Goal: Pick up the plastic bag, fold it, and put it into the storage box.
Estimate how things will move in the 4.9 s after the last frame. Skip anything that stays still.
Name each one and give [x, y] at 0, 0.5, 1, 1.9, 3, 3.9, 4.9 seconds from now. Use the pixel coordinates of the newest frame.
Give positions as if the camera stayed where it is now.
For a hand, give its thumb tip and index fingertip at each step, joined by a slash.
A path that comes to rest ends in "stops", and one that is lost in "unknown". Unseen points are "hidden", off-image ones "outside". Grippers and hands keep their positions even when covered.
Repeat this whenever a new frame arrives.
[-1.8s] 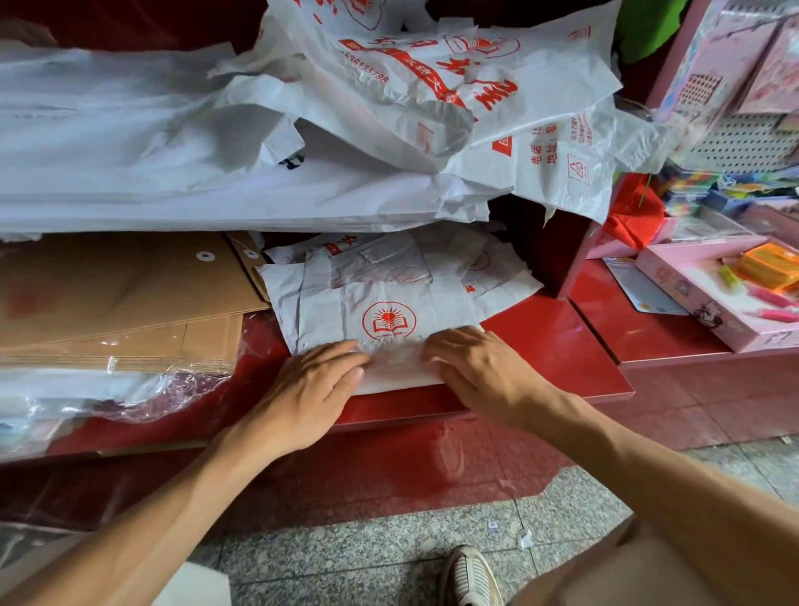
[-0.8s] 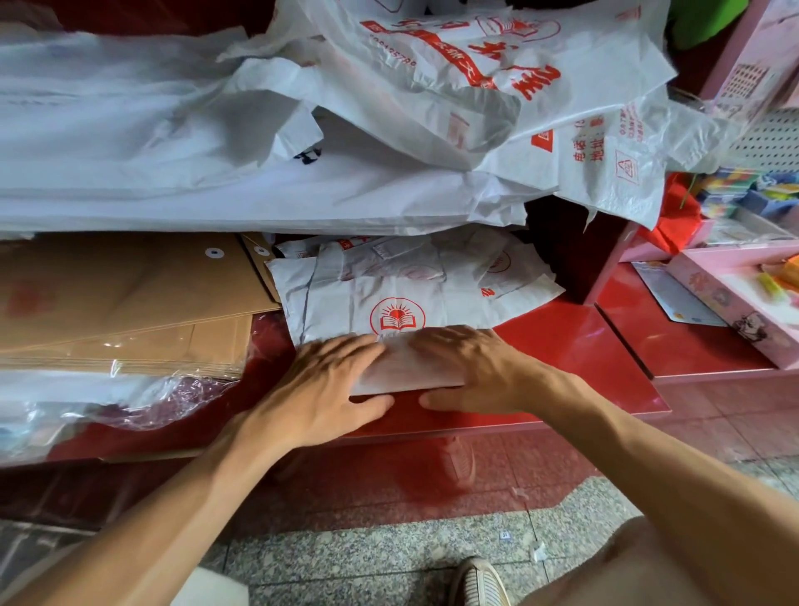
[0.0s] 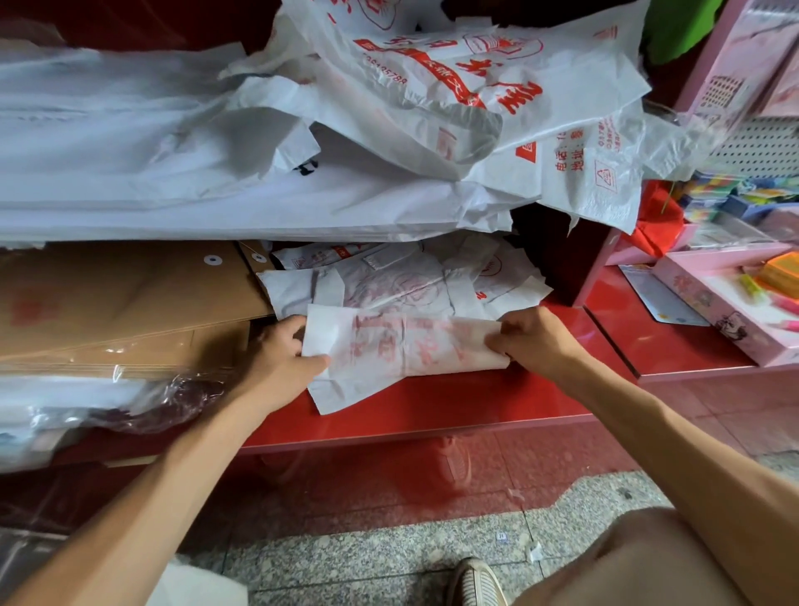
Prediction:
white plastic bag with red print: [402, 342] [400, 341] [398, 344] [408, 357] [367, 340] [358, 338] [366, 333]
left hand: [332, 357]/[326, 330] [314, 350]/[304, 311] [380, 369]/[368, 323] [351, 365]/[328, 289] [330, 345]/[334, 314] [341, 372]/[319, 385] [342, 355]/[350, 336]
right hand: [493, 345]/[508, 354] [476, 334]/[486, 306] [424, 343]/[426, 309] [474, 336]/[491, 309] [429, 320]/[435, 285] [384, 352]/[395, 364] [392, 351]/[383, 329]

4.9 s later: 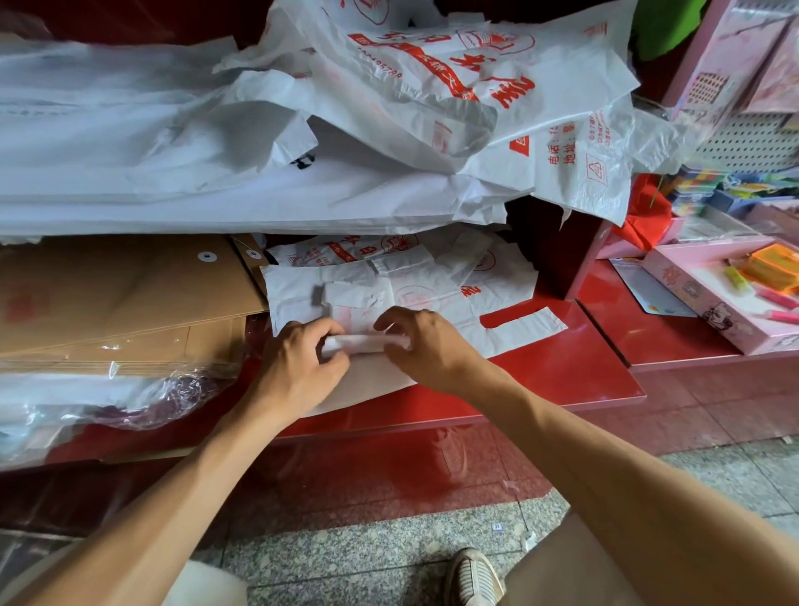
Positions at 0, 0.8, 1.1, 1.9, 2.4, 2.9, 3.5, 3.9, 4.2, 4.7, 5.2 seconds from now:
white plastic bag with red print: [362, 327] [368, 356] [361, 350] [362, 341] [372, 345] [359, 297] outside outside outside outside outside
left hand: [339, 349]/[347, 330] [359, 395]/[368, 302] [339, 381]/[358, 316] [335, 347]/[332, 318] [357, 358]/[346, 322] [351, 357]/[339, 334] outside outside outside outside [34, 569]/[46, 491]
right hand: [389, 344]/[379, 323] [395, 375]/[365, 342] [384, 379]/[362, 340] [393, 334]/[395, 342] [392, 355]/[399, 339] [377, 305]/[375, 300] outside outside outside outside [211, 405]/[224, 352]

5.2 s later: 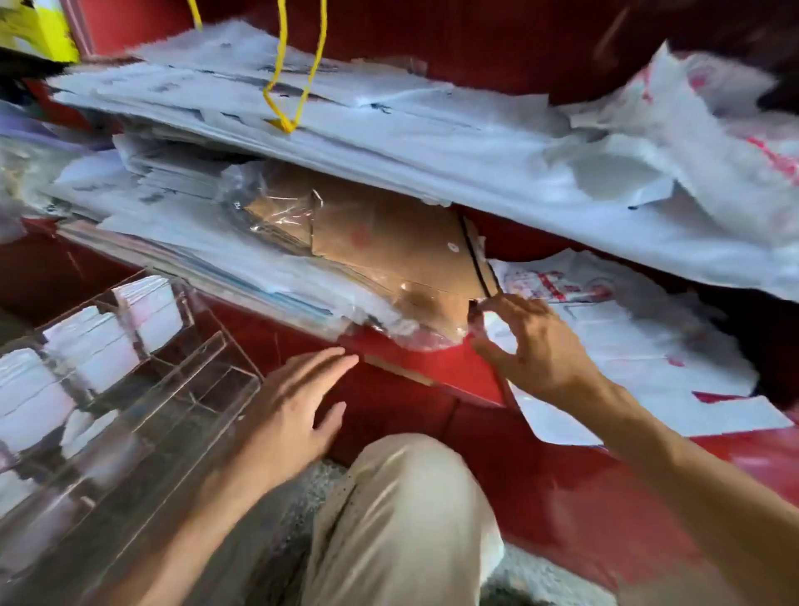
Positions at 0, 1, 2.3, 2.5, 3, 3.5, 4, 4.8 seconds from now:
white plastic bag with red print: [630, 375] [590, 334] [609, 375] [622, 372] [636, 377] [627, 374] [617, 373] [620, 382]
left hand: [356, 397]/[367, 355] [525, 327]/[535, 319] [525, 362]/[544, 369] [537, 366]/[543, 369] [568, 434]/[583, 404] [536, 373]/[531, 358] [579, 440]/[581, 369] [533, 373]/[524, 362]
right hand: [478, 349]/[484, 318] [728, 357]/[717, 369] [654, 355]/[661, 337] [576, 437]/[598, 389] [700, 463]/[657, 436] [696, 420]/[710, 439] [628, 461]/[644, 389] [691, 423]/[696, 422]

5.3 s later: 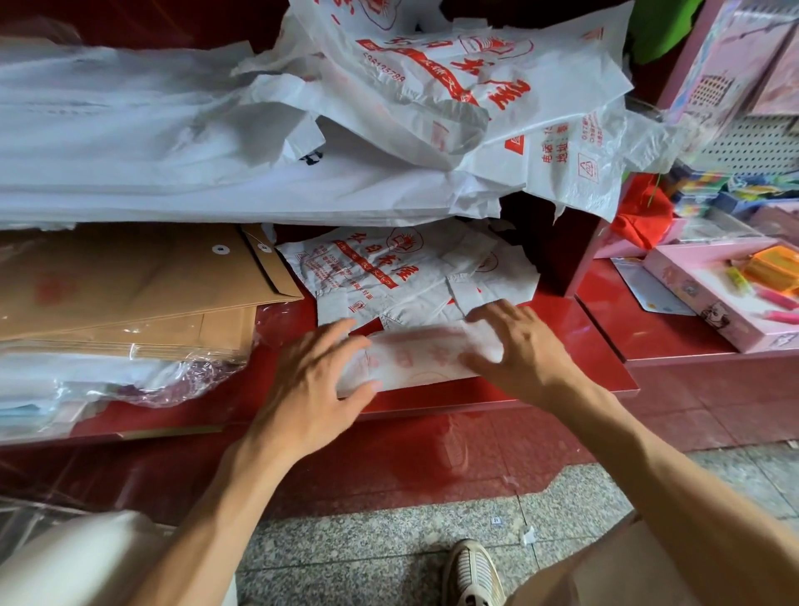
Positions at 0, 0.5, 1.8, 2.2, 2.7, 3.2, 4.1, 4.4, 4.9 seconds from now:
white plastic bag with red print: [418, 354] [409, 381] [410, 357] [408, 381] [373, 324] [381, 342] [373, 360] [369, 368] [372, 381]
left hand: [381, 381]/[369, 337] [352, 387]/[370, 360] [332, 371]/[320, 307] [353, 415]/[369, 361] [334, 363]/[335, 350] [364, 429]/[369, 377] [368, 405]/[355, 378] [359, 374]/[319, 407] [397, 413]/[382, 352]
right hand: [456, 356]/[467, 317] [488, 374]/[462, 363] [496, 343]/[499, 287] [486, 406]/[452, 351] [501, 298]/[512, 282] [409, 415]/[393, 361] [400, 395]/[407, 380] [403, 381]/[411, 346] [403, 384]/[402, 383]

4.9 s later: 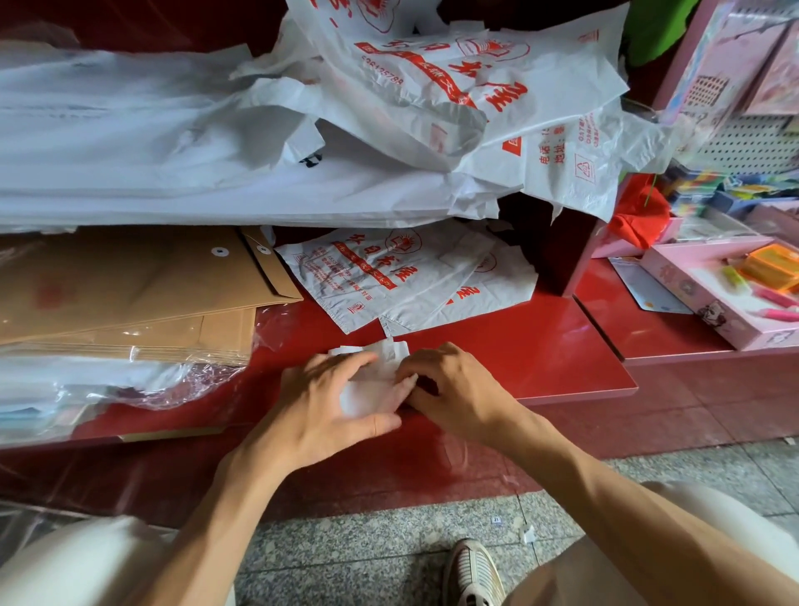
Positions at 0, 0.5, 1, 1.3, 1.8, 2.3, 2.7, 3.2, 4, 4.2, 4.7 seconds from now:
white plastic bag with red print: [372, 381] [379, 388] [240, 331] outside outside outside outside hidden hidden hidden hidden
white plastic bag with red print: [370, 267] [370, 267] [370, 267] [370, 267] [370, 267] [370, 267] [370, 267] [370, 267] [390, 323] [379, 338] [384, 344]
left hand: [397, 413]/[382, 352] [359, 385]/[354, 375] [102, 396]/[95, 361] outside outside outside outside [310, 351]/[319, 318] [423, 384]/[408, 389] [433, 412]/[421, 381] [402, 451]/[429, 363]
right hand: [403, 384]/[402, 383] [402, 390]/[403, 364] [254, 307]/[263, 313] outside outside outside outside [395, 347]/[397, 309] [443, 285]/[453, 274] [451, 291]/[461, 271] [454, 289]/[453, 267]

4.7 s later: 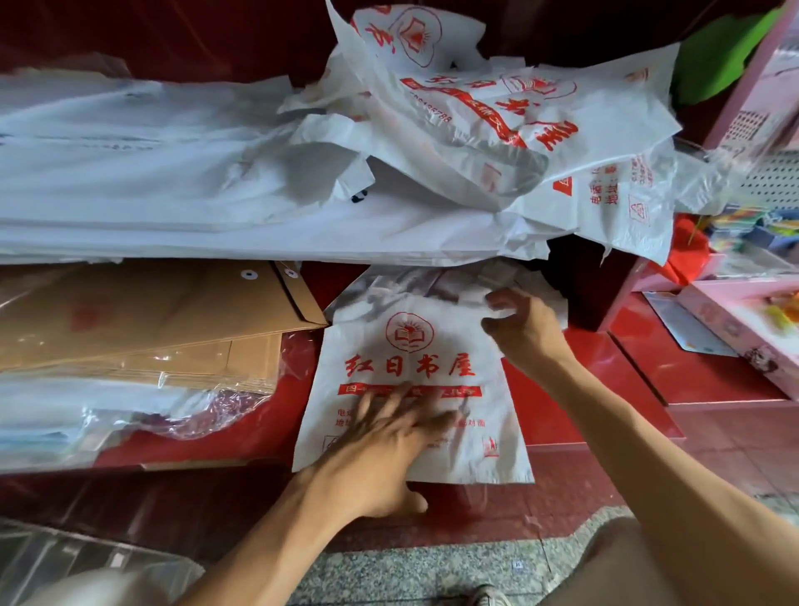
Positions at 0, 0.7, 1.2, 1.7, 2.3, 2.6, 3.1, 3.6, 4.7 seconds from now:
white plastic bag with red print: [409, 375] [452, 425] [472, 426] [472, 416] [448, 421] [442, 418] [439, 419] [438, 415] [433, 394]
left hand: [431, 495]/[461, 402] [389, 360]/[375, 338] [392, 353]/[373, 319] [446, 387]/[429, 346] [411, 406]/[412, 358] [402, 412]/[406, 362] [398, 414]/[406, 364] [394, 406]/[404, 360] [424, 408]/[415, 362]
right hand: [487, 323]/[485, 300] [489, 436]/[480, 398] [507, 433]/[501, 393] [501, 374]/[499, 372] [482, 321]/[496, 277] [466, 317]/[481, 298] [460, 338]/[459, 316] [496, 291]/[503, 295] [481, 368]/[475, 349]

